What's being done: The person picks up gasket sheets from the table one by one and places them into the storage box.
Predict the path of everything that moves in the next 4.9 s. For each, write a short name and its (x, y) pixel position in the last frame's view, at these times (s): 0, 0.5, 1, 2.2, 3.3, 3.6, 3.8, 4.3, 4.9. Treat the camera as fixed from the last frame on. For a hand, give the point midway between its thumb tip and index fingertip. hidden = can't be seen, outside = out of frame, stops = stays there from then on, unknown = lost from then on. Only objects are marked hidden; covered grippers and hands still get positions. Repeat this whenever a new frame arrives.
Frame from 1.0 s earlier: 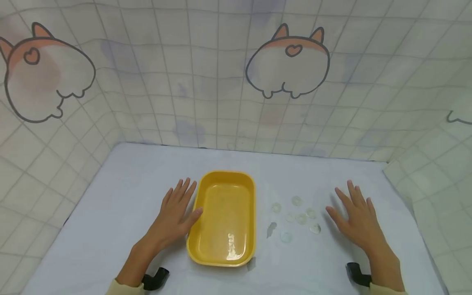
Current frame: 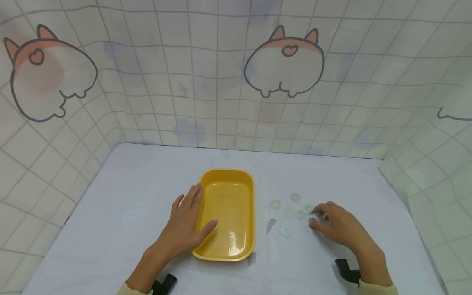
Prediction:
silver metal ring gasket: (313, 222) (313, 222) (313, 222) (310, 223) (311, 224) (313, 224) (310, 219) (303, 213) (287, 206)
right hand: (308, 217) (305, 215) (307, 219) (308, 222) (307, 224) (307, 222) (306, 219) (298, 212) (283, 205)

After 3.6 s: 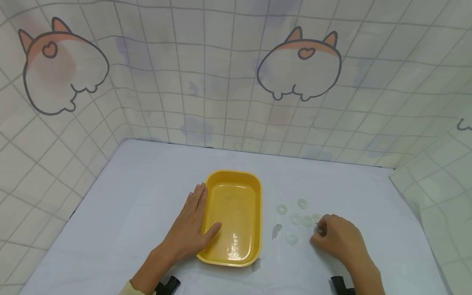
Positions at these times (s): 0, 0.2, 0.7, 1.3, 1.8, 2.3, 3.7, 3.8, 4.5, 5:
silver metal ring gasket: (321, 231) (318, 226) (312, 220) (295, 212) (288, 210) (279, 208) (261, 202) (260, 202) (247, 196) (239, 208)
right hand: (314, 229) (314, 226) (306, 218) (290, 210) (284, 208) (277, 207) (259, 201) (258, 200) (245, 196) (237, 193)

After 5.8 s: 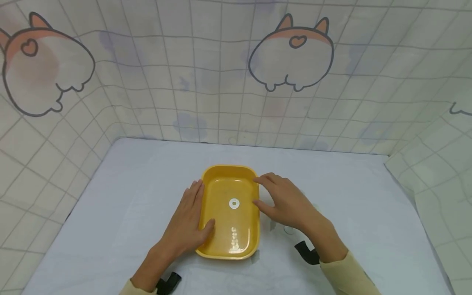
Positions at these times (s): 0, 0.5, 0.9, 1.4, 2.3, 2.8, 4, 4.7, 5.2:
right hand: (252, 191) (270, 204) (276, 212) (282, 226) (287, 228) (288, 229) (288, 229) (287, 228) (285, 226)

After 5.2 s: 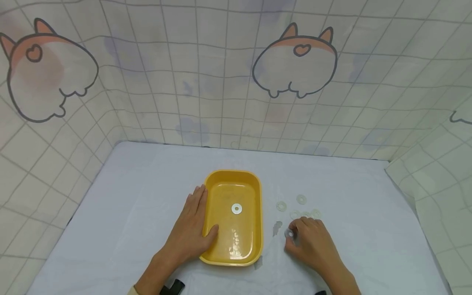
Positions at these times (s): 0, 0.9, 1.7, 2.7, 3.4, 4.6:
silver metal ring gasket: (289, 233) (289, 225) (286, 216) (277, 208) (264, 201) (250, 200)
right hand: (287, 231) (286, 225) (283, 217) (273, 208) (260, 202) (247, 201)

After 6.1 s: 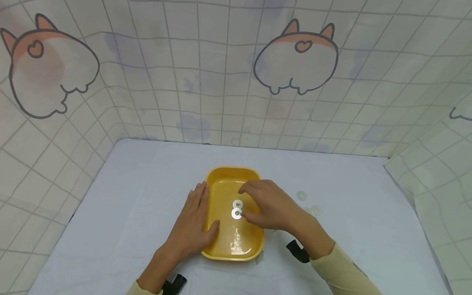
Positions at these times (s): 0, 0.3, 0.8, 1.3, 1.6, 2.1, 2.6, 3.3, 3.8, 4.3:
right hand: (241, 201) (247, 199) (267, 198) (288, 199) (291, 205) (291, 207) (292, 208) stops

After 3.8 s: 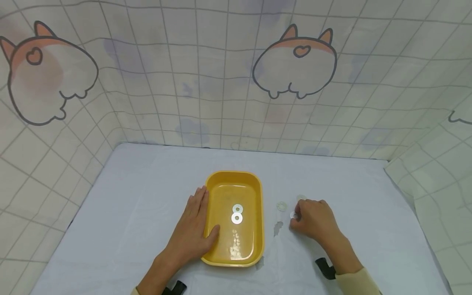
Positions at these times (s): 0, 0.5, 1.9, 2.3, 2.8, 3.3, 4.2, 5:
silver metal ring gasket: (294, 216) (294, 216) (293, 216) (292, 216) (289, 215) (286, 213) (277, 209) (265, 209)
right hand: (294, 215) (292, 215) (289, 213) (288, 213) (287, 213) (283, 212) (273, 209) (261, 208)

